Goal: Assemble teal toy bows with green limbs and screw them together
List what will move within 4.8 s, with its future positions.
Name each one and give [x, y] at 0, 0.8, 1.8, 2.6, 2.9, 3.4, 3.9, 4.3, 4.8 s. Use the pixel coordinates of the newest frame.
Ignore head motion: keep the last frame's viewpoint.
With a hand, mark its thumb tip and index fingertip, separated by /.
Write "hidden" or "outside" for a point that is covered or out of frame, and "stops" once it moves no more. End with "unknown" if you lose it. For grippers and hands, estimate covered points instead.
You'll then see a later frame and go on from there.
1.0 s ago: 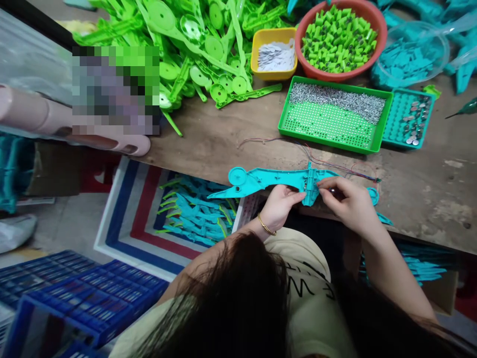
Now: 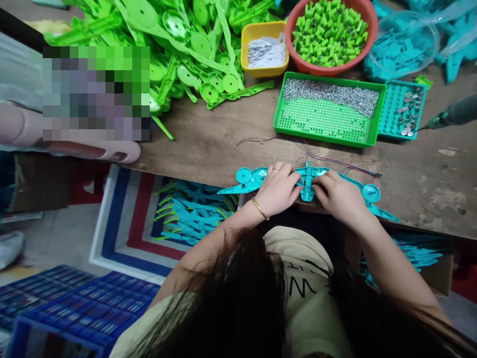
teal toy bow body: [307, 181] [305, 178] [307, 172] [299, 161] [278, 164] [314, 170] [319, 171] stops
thin red and blue wire harness: [313, 156] [313, 156] [313, 156] [293, 153] [281, 143] [307, 156] [311, 158] stops
left hand: [302, 188]/[298, 181] [284, 174]/[286, 178] [274, 167]/[276, 171] [199, 163]/[200, 164] [206, 146]/[204, 132] [168, 55]/[180, 44] [197, 103]/[205, 96] [245, 93]/[233, 72] [234, 92]/[236, 83]
right hand: [315, 186]/[313, 184] [322, 195]/[313, 188] [349, 187]/[373, 160] [280, 175]/[270, 161] [228, 156]/[226, 160] [280, 173]/[279, 171] stops

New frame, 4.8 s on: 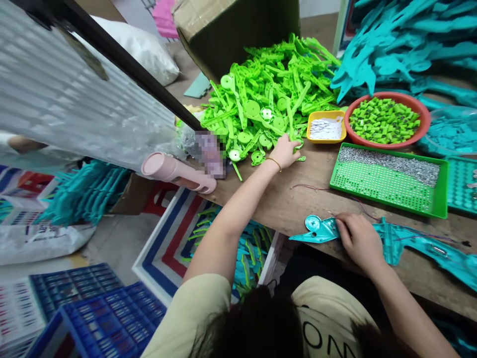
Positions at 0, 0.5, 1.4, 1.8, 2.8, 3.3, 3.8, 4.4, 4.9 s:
teal toy bow body: [391, 240] [396, 246] [419, 250] [399, 241] [399, 241] [399, 241] [393, 228] [398, 231] [421, 236]
thin red and blue wire harness: [364, 210] [366, 214] [384, 216] [381, 216] [366, 212] [371, 216] [392, 214] [357, 219] [362, 224]
green limb half: hidden [289, 150] [307, 217] [308, 219] [301, 221] [299, 220] [298, 221] [302, 214] [323, 235]
left hand: [299, 151]/[300, 144] [303, 158]/[297, 156] [335, 246]/[337, 224] [317, 230]/[318, 222] [286, 205]/[289, 204] [284, 203]/[285, 199] [284, 203]/[285, 201] [268, 198]/[269, 198] [303, 211]/[305, 212]
right hand: [337, 224]/[335, 222] [339, 225]/[338, 223] [368, 227]/[362, 224] [331, 230]/[322, 228] [376, 227]/[376, 214] [414, 230]/[412, 227] outside outside/[476, 238] [396, 263]/[402, 238]

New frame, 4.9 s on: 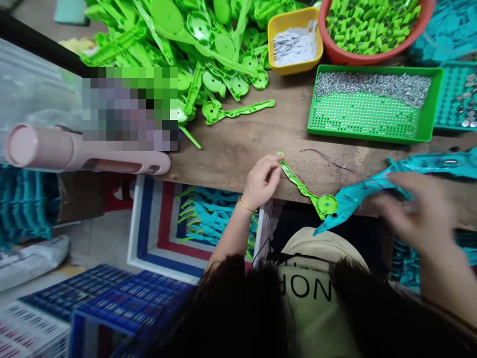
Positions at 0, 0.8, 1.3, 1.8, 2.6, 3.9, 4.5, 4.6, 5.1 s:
thin red and blue wire harness: [343, 169] [353, 166] [351, 163] [353, 160] [349, 159] [339, 158] stops
green limb half: [304, 189] [289, 178] [290, 179] [293, 180] [292, 178] [297, 178] stops
left hand: [278, 169]/[281, 170] [267, 175]/[270, 173] [274, 172]/[277, 175] [278, 172]/[278, 176] [282, 185]/[290, 172] [287, 176]/[289, 174] stops
right hand: [375, 199]/[382, 174] [293, 184]/[290, 169] [295, 186]/[296, 184] [296, 188]/[297, 186] [301, 184]/[296, 184] [302, 184]/[308, 182] [306, 180]/[308, 181] [305, 180]/[307, 182] [302, 186]/[306, 183]

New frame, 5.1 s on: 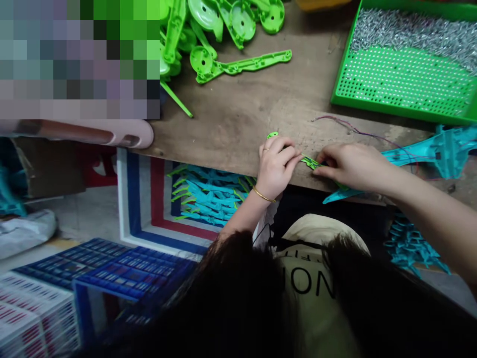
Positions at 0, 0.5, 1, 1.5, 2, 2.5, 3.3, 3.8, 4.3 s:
thin red and blue wire harness: [373, 136] [381, 137] [375, 140] [373, 139] [373, 138] [374, 141] [387, 142] [393, 143] [392, 148]
green limb half: [307, 161] [309, 160] [305, 159] [307, 159] [307, 158] [308, 158] [311, 158] [315, 153] [314, 154]
left hand: [304, 154]/[299, 156] [303, 152]/[297, 152] [317, 177]/[327, 170] [315, 177]/[326, 171] [327, 176]/[335, 171] [326, 176]/[335, 172] [348, 184]/[343, 172] [364, 185]/[356, 167] [368, 185]/[354, 166]
right hand: [317, 168]/[321, 166] [328, 166]/[327, 164] [341, 175]/[333, 173] [352, 163]/[355, 165] [355, 166]/[355, 166] [368, 164]/[364, 164] [371, 157]/[368, 159] [371, 157]/[366, 159] [384, 156]/[376, 158]

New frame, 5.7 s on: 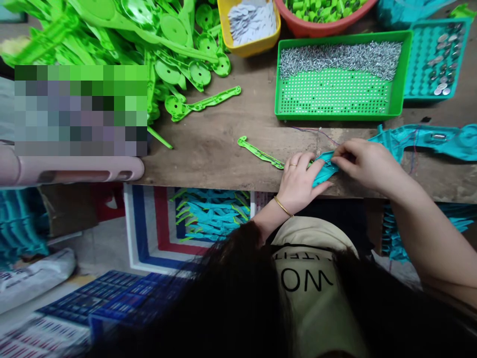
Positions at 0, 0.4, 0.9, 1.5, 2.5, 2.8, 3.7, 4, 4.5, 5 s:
thin red and blue wire harness: [337, 148] [335, 150] [335, 150] [340, 147] [345, 154] [377, 155] [383, 148] stops
green limb half: [276, 163] [275, 163] [274, 162] [274, 161] [270, 164] [268, 165] [285, 149] [287, 155] [282, 153] [281, 150]
left hand: [332, 184]/[324, 162] [331, 184]/[323, 162] [331, 184]/[323, 162] [330, 183]/[322, 162] [322, 192]/[319, 174] [321, 194]/[318, 175] [275, 146]/[273, 131] [249, 148]/[248, 140] [250, 135]/[254, 124] [259, 135]/[255, 126]
right hand: [335, 159]/[334, 159] [333, 160]/[332, 159] [332, 160]/[335, 161] [342, 153]/[341, 154] [347, 153]/[347, 153] [428, 128]/[422, 134] unknown

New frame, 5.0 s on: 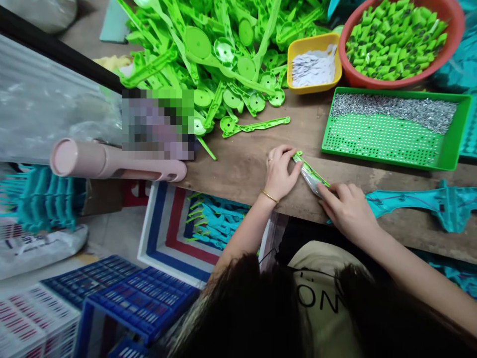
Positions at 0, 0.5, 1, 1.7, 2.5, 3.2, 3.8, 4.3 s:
green limb half: [319, 178] [325, 186] [327, 186] [329, 188] [328, 189] [324, 190] [318, 191] [314, 197]
green limb cover half: [252, 126] [252, 126] [245, 131] [306, 183] [327, 184] [327, 185] [318, 186] [312, 190]
clear plastic blade insert: [313, 183] [318, 189] [318, 188] [323, 190] [320, 192] [321, 194] [319, 200] [319, 204]
left hand: [301, 161]/[297, 152] [300, 160]/[296, 152] [253, 136]/[257, 130] [307, 184]/[299, 174] [298, 154]/[294, 156] [316, 171]/[301, 165] [318, 178]/[298, 163] [304, 182]/[299, 178]
right hand: [325, 202]/[318, 187] [340, 203]/[347, 187] [344, 202]/[347, 187] [337, 221]/[337, 195] [346, 209]/[345, 189] [344, 209]/[342, 193] [322, 194]/[332, 198] [313, 192]/[309, 194]

